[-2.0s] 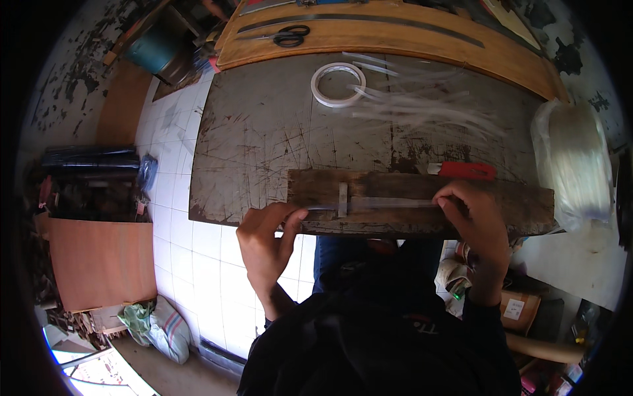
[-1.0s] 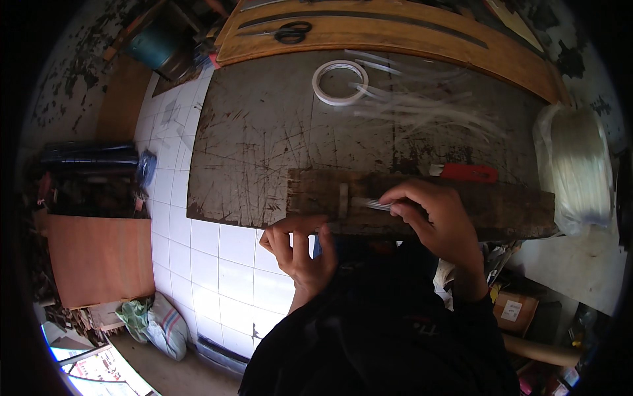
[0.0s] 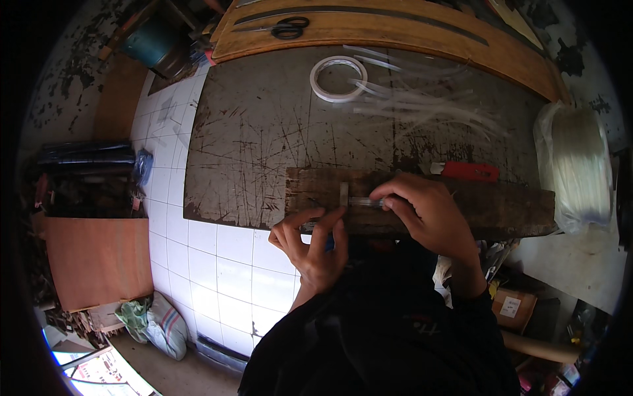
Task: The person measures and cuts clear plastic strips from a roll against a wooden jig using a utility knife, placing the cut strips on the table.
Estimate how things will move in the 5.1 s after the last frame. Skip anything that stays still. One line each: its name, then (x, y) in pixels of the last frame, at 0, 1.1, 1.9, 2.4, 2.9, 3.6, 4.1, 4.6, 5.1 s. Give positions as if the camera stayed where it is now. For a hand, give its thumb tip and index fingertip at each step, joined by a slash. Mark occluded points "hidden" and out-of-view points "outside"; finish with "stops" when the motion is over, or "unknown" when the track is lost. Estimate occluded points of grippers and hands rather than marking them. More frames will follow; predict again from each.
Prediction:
red utility knife: (467, 171) (467, 171) (467, 171) (467, 171) (467, 171) (447, 167) (552, 215) (502, 242) (497, 237)
clear plastic strip: (369, 202) (428, 206) (450, 206) (445, 204) (438, 204) (422, 202) (420, 204) stops
left hand: (335, 219)/(339, 212) (356, 224)/(371, 201) (336, 223)/(383, 203) (401, 236)/(408, 209) (473, 229)/(491, 206) (478, 227)/(498, 206) (476, 229)/(497, 209) (477, 227)/(492, 209) (476, 227)/(492, 212)
right hand: (387, 202)/(379, 196) (490, 215)/(492, 209) (522, 210)/(529, 205) (521, 210)/(529, 205) (524, 210)/(536, 202) (461, 177)/(454, 163) (530, 213)/(541, 196) (488, 251)/(500, 243) (485, 245)/(496, 245)

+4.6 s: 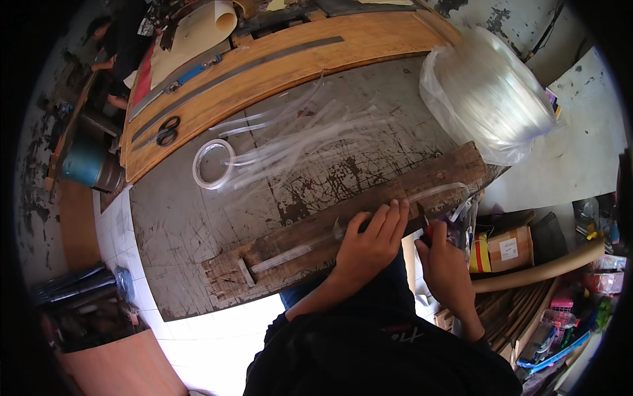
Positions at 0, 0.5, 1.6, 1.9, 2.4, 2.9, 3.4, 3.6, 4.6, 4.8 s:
red utility knife: (428, 228) (420, 226) (420, 230) (442, 214) (422, 210) (424, 214) (416, 164) (375, 133) (431, 149) (431, 149)
clear plastic strip: (328, 238) (327, 240) (329, 241) (325, 237) (319, 237) (318, 235) (326, 217) (304, 201) hidden hidden
left hand: (397, 226)/(402, 203) (394, 228)/(403, 205) (402, 208)/(398, 203) (402, 210)/(398, 198) (391, 217)/(393, 199) (381, 234)/(388, 214) (361, 264)/(366, 262) (353, 294)/(358, 293) (342, 302)/(347, 300) (327, 297)/(335, 295)
right hand: (420, 242)/(432, 226) (413, 239)/(427, 231) (410, 246)/(426, 240) (423, 230)/(437, 224) (415, 209)/(415, 194) (415, 216)/(415, 198) (386, 165)/(393, 162) (348, 116)/(360, 117) (463, 125)/(467, 111) (510, 157)/(520, 162)

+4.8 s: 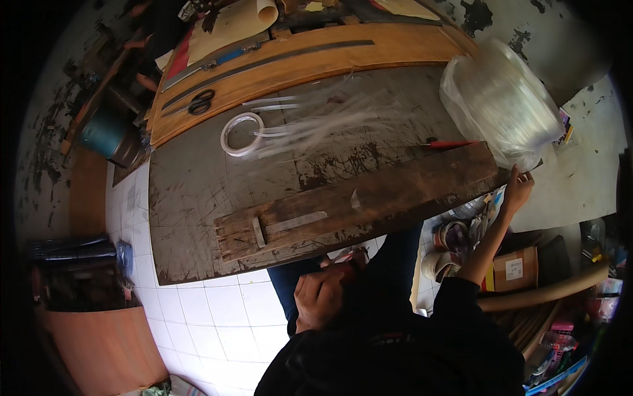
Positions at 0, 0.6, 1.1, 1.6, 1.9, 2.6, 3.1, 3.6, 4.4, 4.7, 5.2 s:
clear plastic strip: hidden (453, 247) (394, 249) (270, 227) (331, 212) (312, 217) (311, 217) (307, 215) (290, 221) stops
left hand: (332, 279)/(340, 277) (386, 282)/(392, 267) (312, 292)/(310, 285) (349, 227)/(339, 218) (351, 255)/(341, 227) (347, 264)/(331, 237) (329, 261)/(318, 242) stops
right hand: (519, 165)/(529, 171) (523, 204)/(493, 212) (526, 162)/(512, 148) (360, 220)/(346, 191) (371, 198)/(358, 193) (341, 218)/(332, 204) (338, 202)/(326, 199) (339, 202)/(325, 198) (307, 214)/(297, 209) (305, 216)/(297, 211) (305, 219)/(297, 213)

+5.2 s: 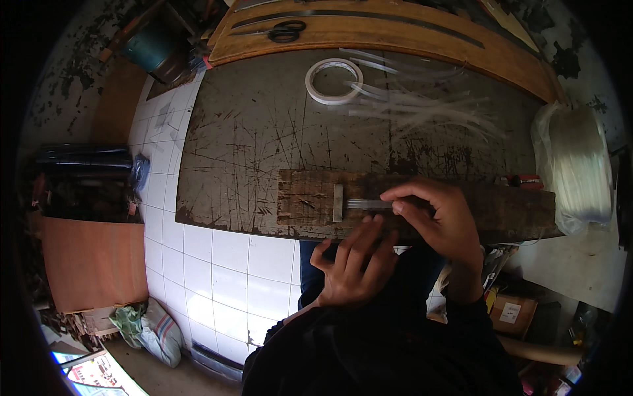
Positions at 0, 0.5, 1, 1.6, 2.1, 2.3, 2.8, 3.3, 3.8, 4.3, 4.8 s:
red utility knife: (524, 181) (524, 181) (524, 181) (524, 181) (524, 181) (524, 181) (524, 181) (520, 171) (547, 234) (511, 242) (509, 238)
clear plastic strip: (374, 205) (394, 206) (444, 208) (445, 208) (435, 206) (432, 204) (427, 206) (427, 204) (425, 206) stops
left hand: (391, 251)/(388, 233) (377, 234)/(373, 211) (366, 234)/(377, 209) (354, 231)/(380, 209) (460, 241)/(469, 207) (476, 237)/(491, 208) (473, 229)/(495, 208) stops
right hand: (396, 206)/(388, 196) (421, 211)/(418, 192) (521, 212)/(521, 203) (523, 213)/(527, 211) (522, 212)/(527, 208) (522, 211)/(526, 208) (525, 175)/(525, 156) (524, 175)/(520, 164) (525, 245)/(533, 227) (489, 254)/(501, 245) (488, 252)/(499, 246)

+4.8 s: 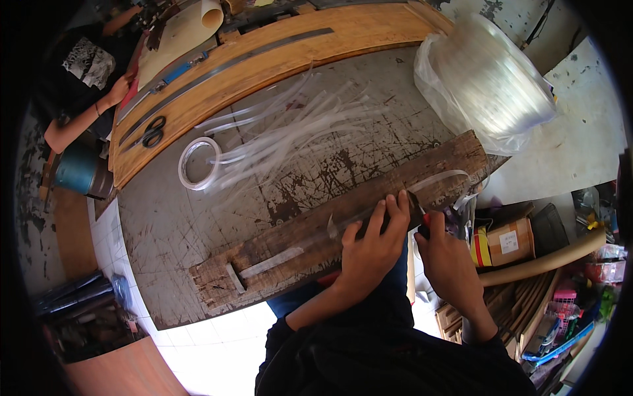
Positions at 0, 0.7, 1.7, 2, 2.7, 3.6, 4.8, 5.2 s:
red utility knife: (424, 220) (422, 219) (419, 222) (423, 227) (422, 215) (421, 214) (402, 119) (402, 119)
clear plastic strip: (324, 236) (325, 241) (322, 238) (321, 237) (319, 237) (317, 241) (323, 237) (289, 263)
left hand: (388, 222)/(399, 196) (401, 209)/(398, 204) (398, 202)/(393, 201) (399, 199)/(392, 198) (399, 199)/(392, 197) (402, 200)/(397, 196) (417, 205)/(410, 201) (410, 270)/(391, 269)
right hand: (418, 237)/(429, 223) (414, 243)/(432, 238) (408, 242)/(425, 238) (414, 246)/(430, 241) (411, 235)/(427, 228) (412, 236)/(428, 231) (425, 215)/(424, 193) (415, 276)/(418, 270)

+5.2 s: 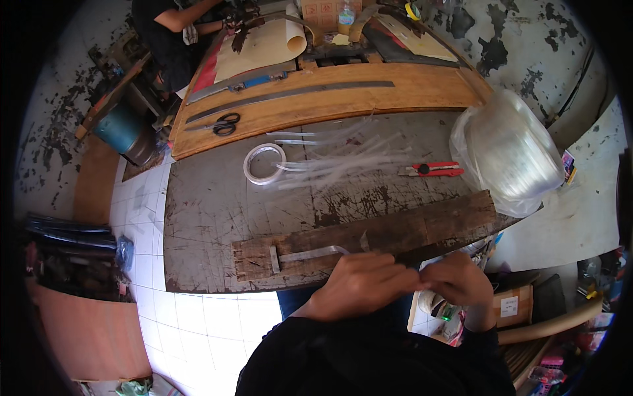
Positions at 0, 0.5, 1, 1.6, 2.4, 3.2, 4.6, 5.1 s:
clear plastic strip: (331, 250) (266, 271) (217, 278) (311, 161) (344, 126) stops
clear plastic strip: hidden (446, 232) (444, 227) (442, 221) hidden (359, 259) (416, 286) (416, 291)
left hand: (417, 281)/(403, 276) (175, 335)/(206, 333) (277, 309)/(257, 322) (231, 220)/(230, 218) (332, 257)/(326, 233) (346, 272)/(341, 263) (363, 296)/(358, 291) (310, 294)/(311, 297)
right hand: (419, 289)/(422, 285) (441, 195)/(432, 195) (342, 246)/(321, 210) (400, 132)/(397, 132) (401, 222)/(400, 216) (375, 263)/(373, 257) (462, 276)/(466, 275) (499, 279)/(507, 270)

